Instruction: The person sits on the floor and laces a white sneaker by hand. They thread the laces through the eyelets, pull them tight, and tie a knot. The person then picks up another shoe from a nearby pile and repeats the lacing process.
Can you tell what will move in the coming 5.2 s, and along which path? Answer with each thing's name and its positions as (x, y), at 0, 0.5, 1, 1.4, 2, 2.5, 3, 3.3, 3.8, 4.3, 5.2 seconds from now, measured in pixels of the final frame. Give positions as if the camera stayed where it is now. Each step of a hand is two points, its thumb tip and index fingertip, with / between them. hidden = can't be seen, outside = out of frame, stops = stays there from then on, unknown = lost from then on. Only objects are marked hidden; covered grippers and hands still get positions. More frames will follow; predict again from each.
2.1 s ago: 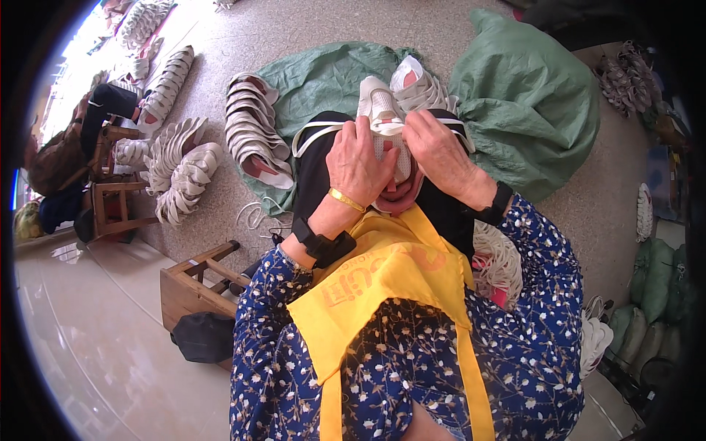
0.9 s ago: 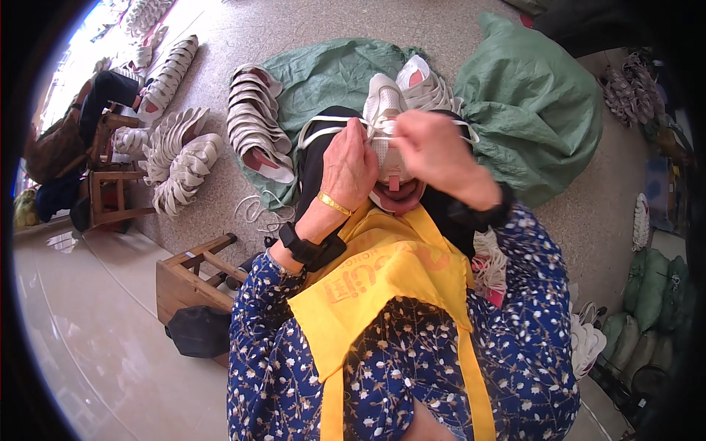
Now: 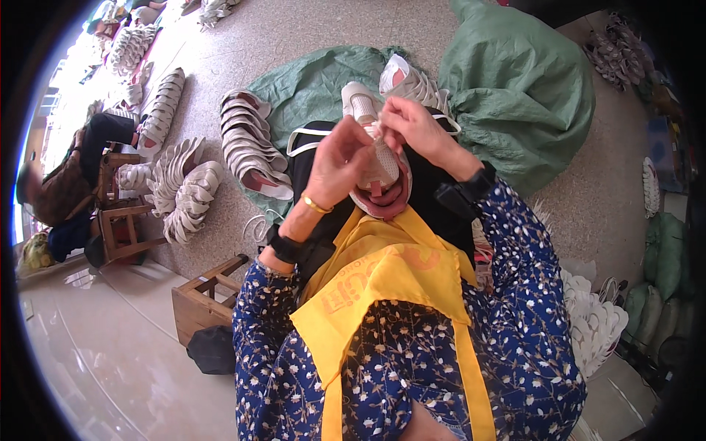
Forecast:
white shoelace: (374, 129) (371, 144) (381, 145) (372, 144) stops
left hand: (372, 147)/(365, 142) (191, 201)/(187, 203) (341, 173)/(332, 159) (350, 169)/(338, 166) (352, 162)/(341, 165) (336, 166)/(323, 160) (317, 181)/(304, 178) (343, 166)/(331, 165) (340, 162)/(332, 164) (337, 170)/(330, 171) (321, 166)/(318, 169)
right hand: (378, 110)/(380, 122) (568, 159)/(570, 167) (578, 162)/(576, 168) (451, 131)/(450, 122) (405, 133)/(401, 129) (401, 127)/(399, 121) (405, 152)/(410, 148) (411, 150)/(415, 146) (381, 141)/(385, 154) (405, 114)/(412, 124) (419, 124)/(444, 139)

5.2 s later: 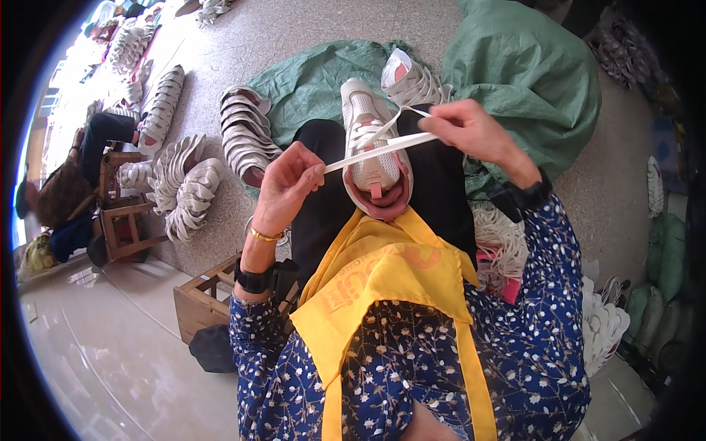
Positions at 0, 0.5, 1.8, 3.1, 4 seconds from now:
left hand: (321, 165)/(318, 168) (361, 166)/(351, 163) (364, 152)/(357, 148) (318, 148)/(314, 151) (285, 175)/(281, 167)
right hand: (423, 122)/(448, 138) (412, 151)/(410, 136) (392, 143)/(397, 144) (399, 137)/(403, 134) (381, 130)/(384, 126)

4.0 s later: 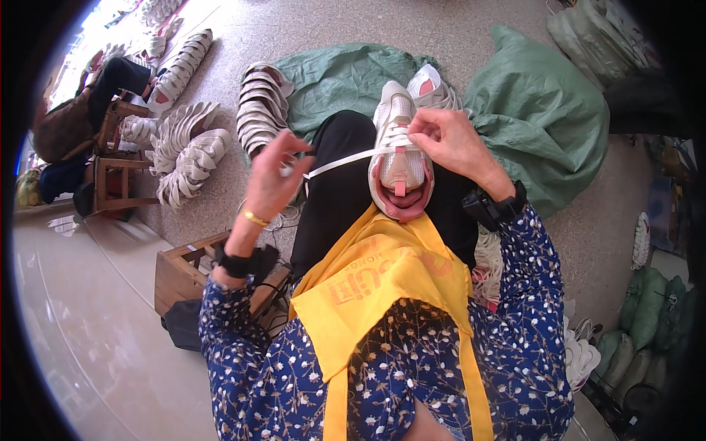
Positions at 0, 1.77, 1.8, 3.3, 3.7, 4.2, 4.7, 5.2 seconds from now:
left hand: (307, 158)/(304, 149) (303, 123)/(290, 129) (303, 123)/(290, 127) (384, 151)/(379, 150) (389, 155)/(385, 151) (391, 149)/(389, 145) (389, 147)/(384, 146) (390, 150)/(385, 149)
right hand: (412, 135)/(414, 133) (426, 168)/(426, 168) (420, 168)/(420, 168) (406, 187)/(407, 180) (416, 174)/(416, 167) (410, 149)/(411, 143) stops

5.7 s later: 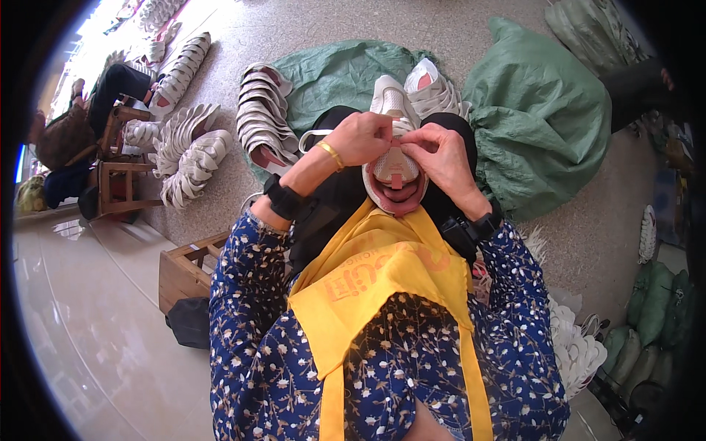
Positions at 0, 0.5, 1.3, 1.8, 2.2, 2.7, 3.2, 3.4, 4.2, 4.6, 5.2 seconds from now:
left hand: (392, 144)/(384, 141) (393, 143)/(379, 144) (368, 143)/(364, 141) (346, 124)/(349, 118) (375, 148)/(381, 140) (367, 149)/(359, 144) (372, 146)/(360, 143) (386, 142)/(372, 137) (376, 144)/(371, 141) (357, 149)/(352, 148) (342, 152)/(337, 151)
right hand: (404, 146)/(403, 139) (404, 147)/(405, 141) (408, 139)/(413, 140) (551, 158)/(543, 157) (573, 208)/(570, 208) (515, 141)/(531, 129) (465, 138)/(461, 132) (426, 157)/(428, 143) (442, 154)/(443, 154) (446, 155)/(448, 155) (458, 164)/(458, 160)

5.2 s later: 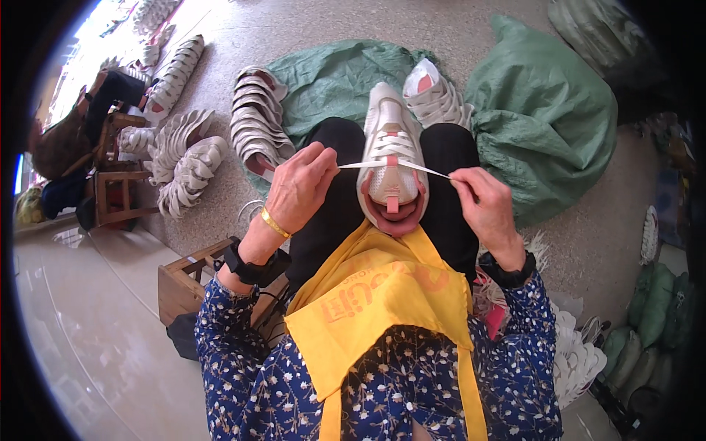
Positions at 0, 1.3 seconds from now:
left hand: (336, 169)/(329, 168) (184, 160)/(179, 165)
right hand: (459, 181)/(459, 176) (549, 194)/(547, 189)

